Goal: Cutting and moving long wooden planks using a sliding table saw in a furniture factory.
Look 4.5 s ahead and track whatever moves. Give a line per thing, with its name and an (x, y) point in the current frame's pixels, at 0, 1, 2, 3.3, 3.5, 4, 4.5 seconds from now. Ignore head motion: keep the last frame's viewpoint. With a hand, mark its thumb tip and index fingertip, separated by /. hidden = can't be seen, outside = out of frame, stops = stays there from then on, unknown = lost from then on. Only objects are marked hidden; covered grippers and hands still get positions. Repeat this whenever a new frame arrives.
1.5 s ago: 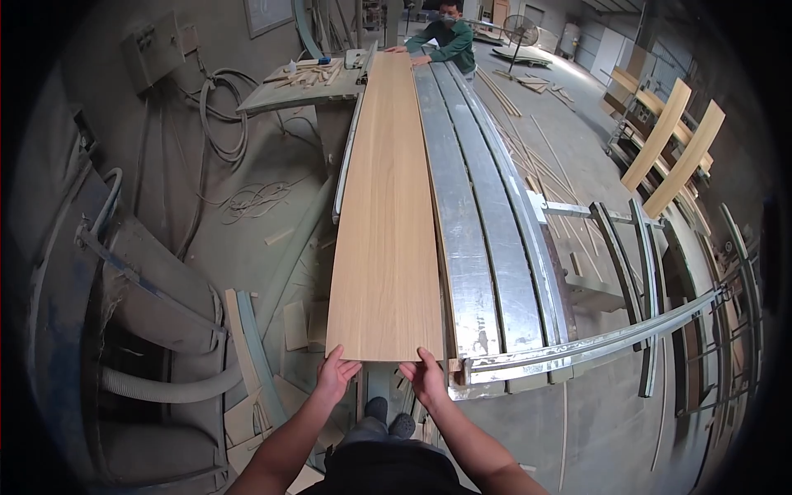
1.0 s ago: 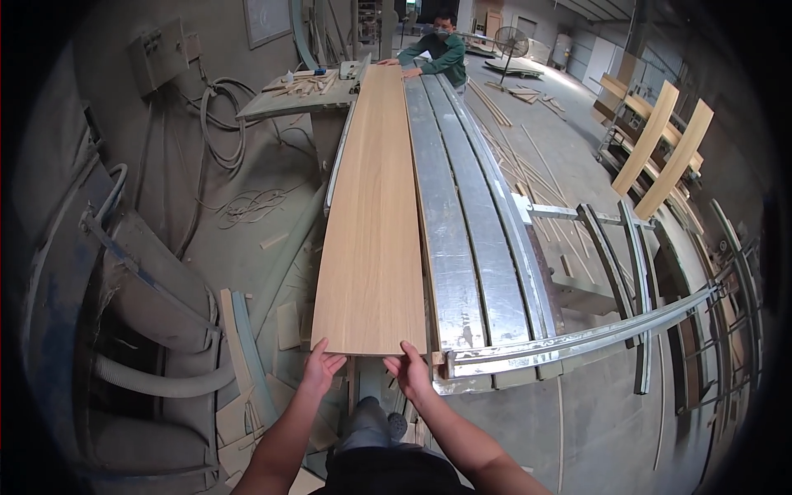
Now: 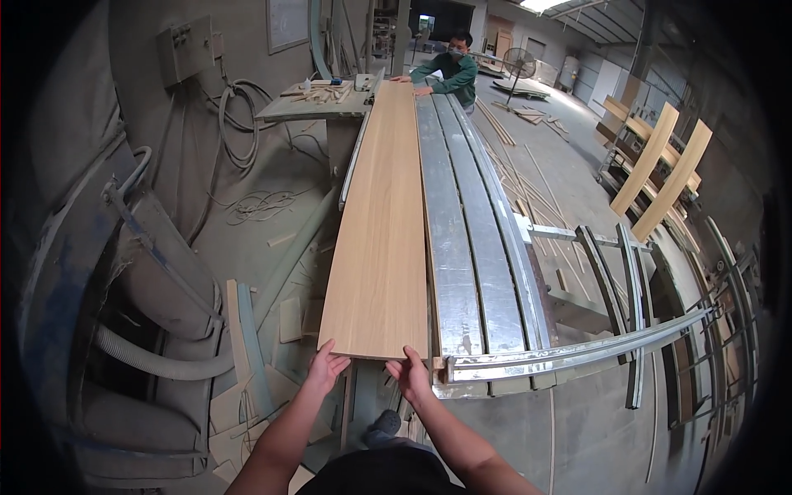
long light oak plank: (382, 217) (384, 227) (387, 234) (388, 247) (388, 246) (387, 247) (386, 255)
left hand: (331, 341)/(337, 343) (334, 360)/(340, 362) (335, 373)/(342, 373) (335, 371)/(341, 372) (336, 368)/(342, 369) (335, 371)/(341, 371) (335, 380)/(340, 380)
right hand: (407, 348)/(403, 351) (410, 366)/(405, 368) (413, 379)/(407, 380) (416, 394)/(409, 394) (417, 391)/(410, 391) (416, 393)/(409, 391) (418, 404)/(407, 402)

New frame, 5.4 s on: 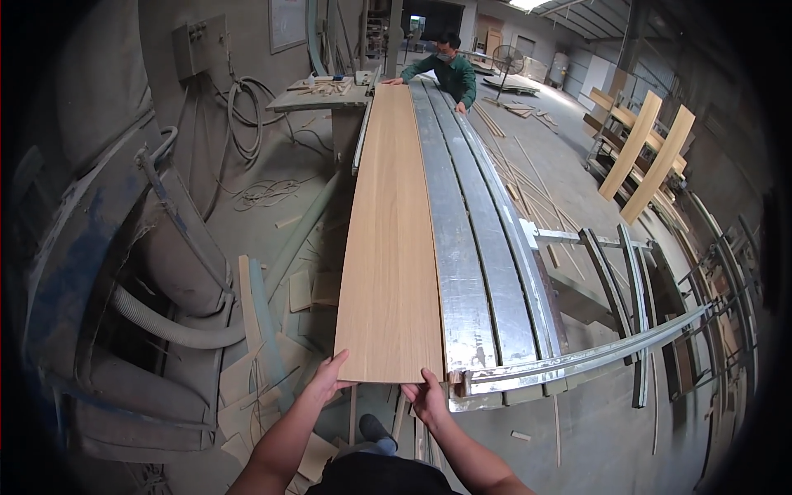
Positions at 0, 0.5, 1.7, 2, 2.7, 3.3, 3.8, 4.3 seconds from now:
long light oak plank: (391, 229) (388, 242) (377, 280) (382, 287) (450, 308) (511, 349) (576, 368) (628, 364)
left hand: (345, 352)/(349, 353) (338, 386)/(343, 386) (306, 446)/(319, 445) (301, 432)/(318, 431) (378, 370)/(402, 381) (461, 363)/(472, 361) (569, 439)/(568, 433) (618, 400)/(609, 394)
right hand: (425, 371)/(415, 370) (420, 405)/(412, 405) (406, 493)/(389, 494) (416, 491)/(398, 494) (513, 479)/(507, 463) (584, 475)/(578, 460) (658, 472)/(647, 470) (700, 421)/(689, 423)

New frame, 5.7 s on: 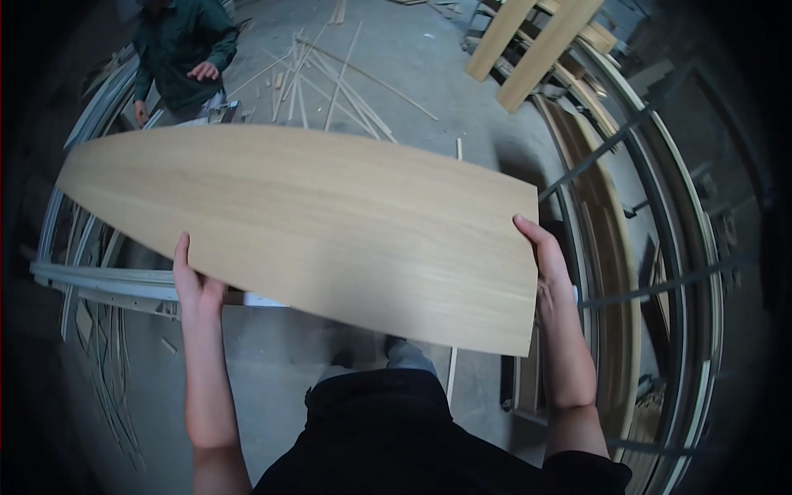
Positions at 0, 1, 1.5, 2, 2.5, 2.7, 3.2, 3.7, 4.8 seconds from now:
long light oak plank: (297, 217) (285, 204) (285, 237) (260, 241) (263, 198) (228, 59) stops
sliding saw carriage with aluminium crosscut fence: (148, 285) (148, 285) (208, 328) (194, 335) (210, 279) (277, 9) stops
left hand: (183, 236)/(202, 225) (273, 349)/(237, 336) (301, 342)/(276, 321) (355, 343)/(327, 317) (397, 302)/(371, 273) (365, 345)/(351, 320) (307, 424)/(306, 419) (368, 294)/(364, 293) (422, 159)/(418, 159)
right hand: (514, 220)/(498, 222) (500, 225)/(492, 230) (472, 219)/(469, 229) (453, 214)/(447, 221) (489, 206)/(487, 214) (577, 233)/(573, 233) (446, 446)/(445, 446) (501, 323)/(499, 324) (519, 204)/(519, 205)

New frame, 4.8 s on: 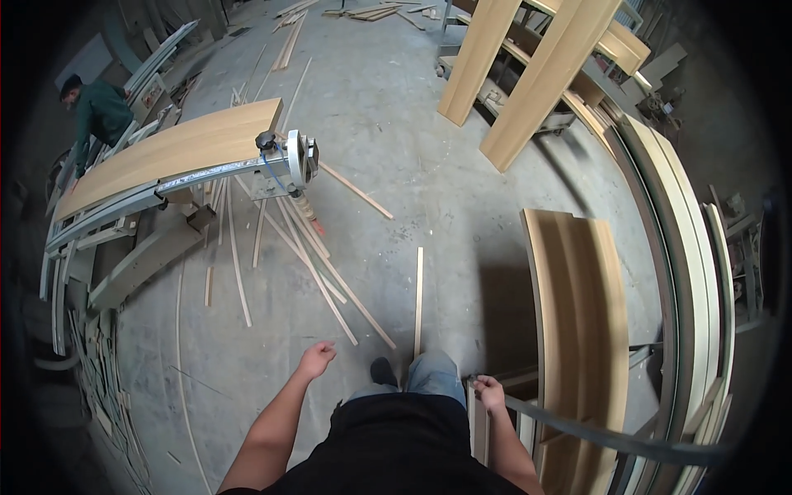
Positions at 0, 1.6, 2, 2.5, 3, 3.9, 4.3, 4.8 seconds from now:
long light oak plank: (161, 153) (161, 153) (161, 153) (161, 153) (161, 153) (239, 14) (234, 17) (234, 18)
sliding saw carriage with aluminium crosscut fence: (124, 207) (124, 207) (124, 207) (124, 207) (124, 207) (185, 117) (178, 118) (178, 116)
left hand: (333, 353)/(333, 345) (358, 129)/(354, 132) (359, 166)/(353, 165) (334, 105)/(327, 113) (283, 54)/(270, 68) (294, 61)/(287, 79) (290, 63)/(282, 82) (289, 62)/(280, 80)
right hand: (473, 384)/(475, 379) (470, 150)/(464, 149) (447, 110)/(443, 114) (395, 64)/(393, 65) (309, 28)/(307, 31) (281, 40)/(278, 48) (273, 41)/(270, 49) (271, 41)/(266, 47)

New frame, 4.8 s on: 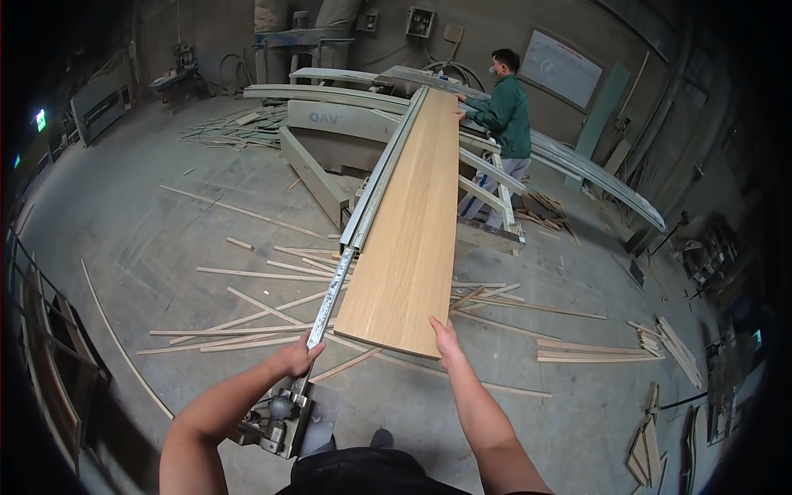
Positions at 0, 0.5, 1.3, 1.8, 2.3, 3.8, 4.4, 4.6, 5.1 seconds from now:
long light oak plank: (413, 213) (418, 216) (416, 221) (416, 221) (416, 221) (393, 223) (344, 210) (322, 201) (292, 194)
sliding saw carriage with aluminium crosscut fence: (369, 200) (374, 199) (379, 201) (365, 205) (370, 204) (347, 206) (296, 192) (269, 185) (236, 176)
left hand: (323, 346)/(305, 330) (327, 346)/(303, 325) (332, 348)/(312, 338) (321, 353)/(301, 341) (317, 352)/(296, 339) (293, 344)/(276, 333) (264, 329)/(248, 315) (248, 324)/(234, 309) (220, 311)/(210, 299)
right hand: (432, 318)/(436, 313) (434, 318)/(437, 313) (453, 404)/(444, 409) (440, 430)/(437, 435) (422, 417)/(419, 420) (404, 320)/(397, 327) (366, 306)/(364, 314) (349, 300)/(348, 308) (313, 297)/(313, 302)

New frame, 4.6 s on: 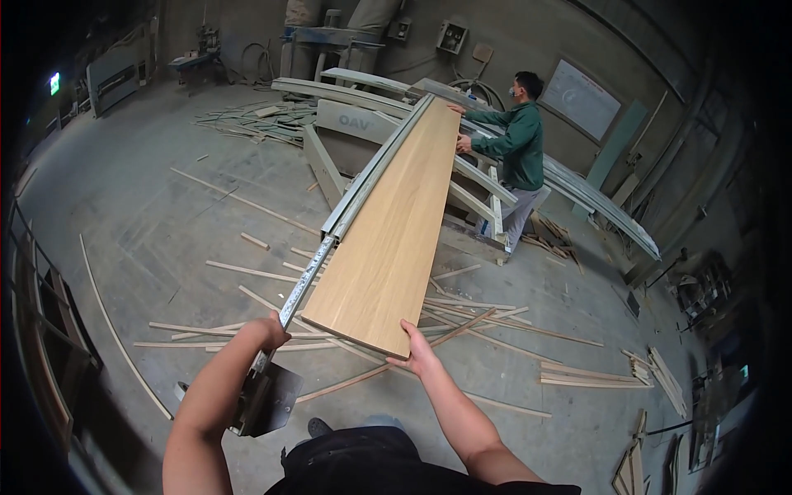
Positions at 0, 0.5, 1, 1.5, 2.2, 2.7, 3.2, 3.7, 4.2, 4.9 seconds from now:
long light oak plank: (396, 220) (362, 207) (323, 189) (290, 172) (290, 171) (280, 171) (283, 172) (280, 172) (304, 180) (454, 236)
sliding saw carriage with aluminium crosscut fence: (354, 198) (332, 191) (291, 184) (243, 150) stops
left hand: (289, 337)/(272, 319) (255, 320)/(242, 305) (213, 309)/(201, 287) (263, 483)/(256, 480) (215, 448)/(221, 449) (239, 464)/(249, 467) (249, 475)/(254, 476) (255, 490)/(261, 489) (216, 419)/(221, 416) (362, 370)/(366, 367)
right hand: (403, 321)/(395, 327) (363, 314)/(359, 318) (303, 301)/(302, 306) (250, 276)/(254, 281) (259, 290)/(261, 297) (251, 286)/(255, 294) (251, 287)/(254, 294) (246, 288)/(250, 295) (282, 300)/(283, 305) (465, 378)/(451, 385)

